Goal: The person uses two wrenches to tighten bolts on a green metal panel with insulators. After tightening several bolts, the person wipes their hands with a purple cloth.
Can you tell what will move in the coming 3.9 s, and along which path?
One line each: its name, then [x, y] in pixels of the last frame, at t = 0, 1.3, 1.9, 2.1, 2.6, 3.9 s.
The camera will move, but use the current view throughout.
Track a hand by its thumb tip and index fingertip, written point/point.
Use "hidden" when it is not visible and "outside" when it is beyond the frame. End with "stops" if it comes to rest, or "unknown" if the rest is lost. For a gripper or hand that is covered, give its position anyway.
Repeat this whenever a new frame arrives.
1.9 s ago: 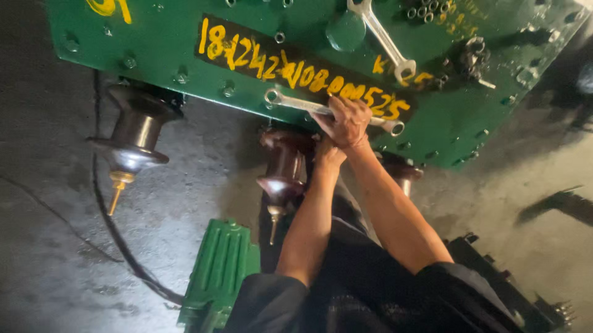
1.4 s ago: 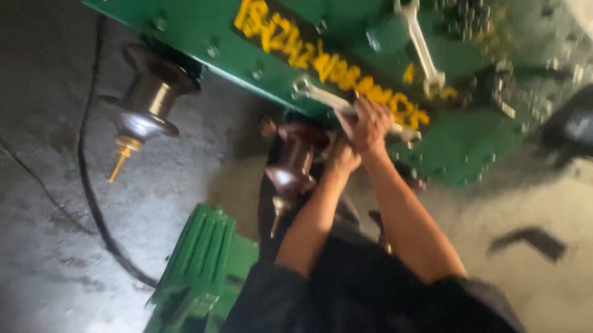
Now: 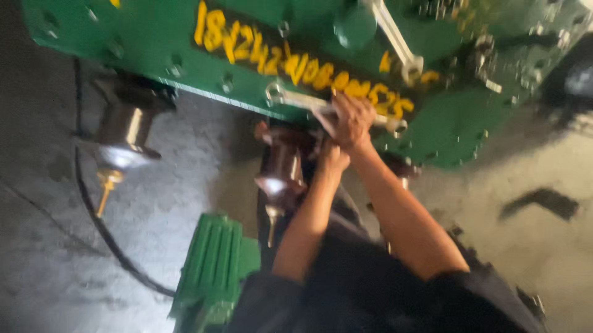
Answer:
long silver double ring wrench: [336, 109] [339, 109] [331, 101] [371, 120] [409, 204] [401, 221]
silver open-end wrench: hidden hidden [304, 172] [274, 86] [320, 166] [350, 159]
left hand: [334, 118]/[344, 108] [331, 118]/[339, 108] [327, 170]/[320, 166] [300, 96]/[291, 90] [328, 134]/[327, 139] [354, 134]/[356, 124]
right hand: [310, 109]/[329, 103] [312, 107]/[332, 101] [297, 100]/[325, 102] [354, 121]/[369, 131] [407, 192]/[407, 210] [399, 210]/[394, 215]

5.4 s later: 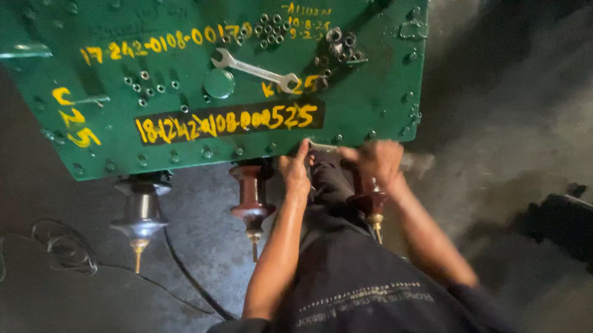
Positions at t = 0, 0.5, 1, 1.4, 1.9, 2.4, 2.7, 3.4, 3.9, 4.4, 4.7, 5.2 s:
long silver double ring wrench: [369, 155] [368, 124] [368, 139] [361, 174] [374, 141] [376, 110] [365, 148] [300, 132] [306, 132] [312, 125] [317, 122] [319, 116]
silver open-end wrench: hidden hidden hidden hidden hidden hidden hidden [333, 158] [339, 166] [352, 156] [359, 151] [353, 142]
left hand: [305, 142]/[297, 137] [303, 145]/[297, 141] [305, 146]/[296, 140] [309, 143]/[306, 143] [311, 142]/[309, 141] [315, 140]/[307, 142] [316, 142]/[306, 140] [334, 145]/[320, 125] [329, 134]/[317, 121] [345, 130]/[345, 127] [352, 131]/[350, 126] [356, 128]/[351, 119]
right hand: [338, 152]/[363, 154] [338, 140]/[361, 134] [339, 151]/[349, 145] [339, 159]/[363, 167] [344, 142]/[365, 142] [336, 143]/[360, 131] [333, 144]/[353, 130] [276, 142]/[288, 136] [283, 141]/[295, 134] [291, 137]/[302, 129] [294, 131]/[311, 125] [293, 123]/[314, 121]

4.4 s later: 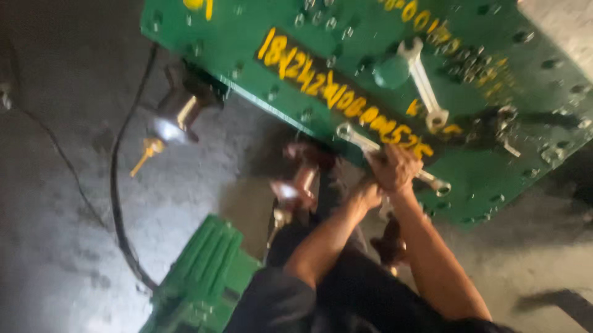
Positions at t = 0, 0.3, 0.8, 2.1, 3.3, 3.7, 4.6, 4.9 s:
long silver double ring wrench: [394, 159] [396, 159] [401, 155] [388, 165] [387, 162] [435, 198] [409, 272] [416, 255]
silver open-end wrench: [385, 201] [391, 200] [391, 190] [373, 208] [368, 207] [350, 105] [369, 209] [358, 200]
left hand: [393, 175]/[395, 172] [398, 181]/[399, 175] [404, 181]/[406, 170] [389, 184]/[391, 171] [377, 188]/[375, 185] [350, 102]/[349, 94] [377, 193]/[380, 191] [376, 190]/[377, 190]
right hand: [365, 154]/[381, 155] [368, 150]/[387, 157] [372, 142]/[391, 154] [360, 158]/[380, 161] [356, 153]/[377, 159] [438, 185]/[424, 194] [419, 259]/[399, 268] [415, 236]/[407, 243]

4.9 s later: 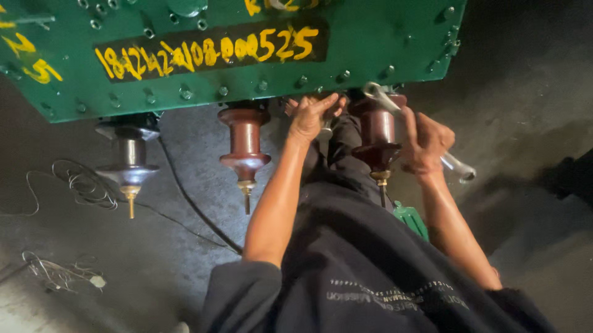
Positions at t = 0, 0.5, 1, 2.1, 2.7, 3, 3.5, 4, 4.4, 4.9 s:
long silver double ring wrench: [420, 132] [398, 125] [402, 119] [427, 31] [425, 89] [436, 18] [462, 20] [452, 11] [349, 55] [348, 62]
silver open-end wrench: [327, 117] [345, 117] hidden [344, 120] [343, 117] [348, 109] [337, 117] [327, 125] [359, 105] [363, 114]
left hand: [337, 96]/[341, 94] [347, 74]/[339, 75] [340, 77]/[335, 82] [340, 81]/[337, 78] [340, 78]/[340, 78] [343, 74]/[342, 71] [354, 73]/[352, 70] [346, 92]/[346, 87] [363, 88]/[358, 79] [362, 90]/[357, 69]
right hand: [403, 114]/[407, 125] [385, 109]/[404, 122] [387, 101]/[416, 119] [396, 64]/[431, 49] [383, 86]/[406, 87] [383, 65]/[417, 55] [393, 60]/[425, 53] [387, 45]/[428, 31] [318, 64]/[338, 57] [313, 60]/[341, 63]

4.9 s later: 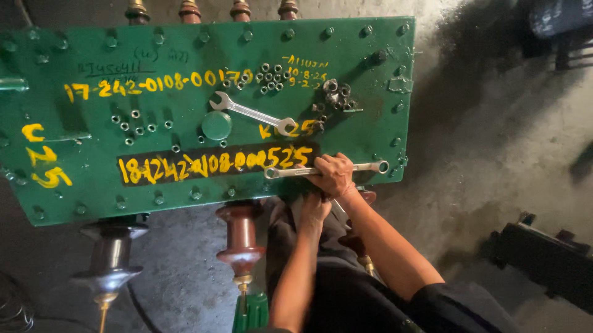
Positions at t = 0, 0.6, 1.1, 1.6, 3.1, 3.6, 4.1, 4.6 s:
long silver double ring wrench: [327, 170] [329, 169] [337, 166] [338, 164] stops
silver open-end wrench: [337, 207] [335, 211] [349, 202] [351, 193] [356, 193] [355, 193] [355, 191] [248, 169]
left hand: [334, 188]/[329, 172] [342, 187]/[337, 172] [354, 188]/[349, 174] [354, 185]/[350, 175] [356, 176]/[354, 174] [336, 166]/[340, 160] [335, 174]/[335, 170] [251, 166]/[249, 163]
right hand: [299, 168]/[322, 171] [303, 167]/[323, 170] [318, 165]/[330, 167] [318, 161]/[333, 166] [318, 161]/[335, 164] [315, 161]/[336, 164] [313, 159]/[335, 164] [310, 157]/[327, 160]

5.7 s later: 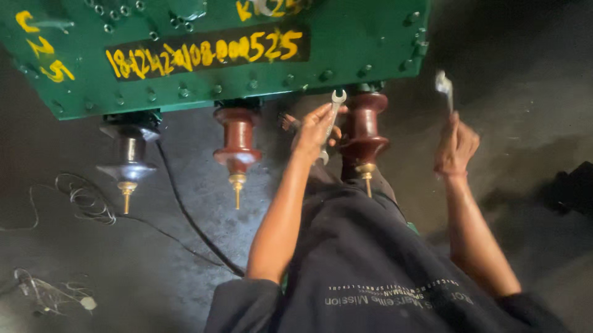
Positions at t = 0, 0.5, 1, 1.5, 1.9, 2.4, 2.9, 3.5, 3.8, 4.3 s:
long silver double ring wrench: [453, 125] [412, 174] [421, 182] [498, 180] [515, 146] [484, 66] [438, 8] [436, 15] [432, 14] outside
silver open-end wrench: [330, 127] [326, 113] [322, 137] [396, 87] [393, 63] [382, 79] [384, 81] [389, 92] [390, 96] [391, 88]
left hand: [333, 112]/[339, 105] [337, 97]/[345, 101] [319, 114]/[327, 114] [385, 68]/[378, 62] [372, 48]/[360, 36] [352, 53]/[342, 51] [351, 36]/[341, 43] [358, 63]/[350, 69] [360, 71]/[356, 74] [355, 65]/[359, 71]
right hand: [454, 116]/[446, 140] [412, 155]/[404, 170] [418, 165]/[412, 182] [492, 163]/[484, 179] [505, 133]/[505, 151] [466, 59]/[477, 69] [402, 21]/[426, 11] [417, 30]/[442, 6] [419, 31]/[433, 10] [414, 13]/outside

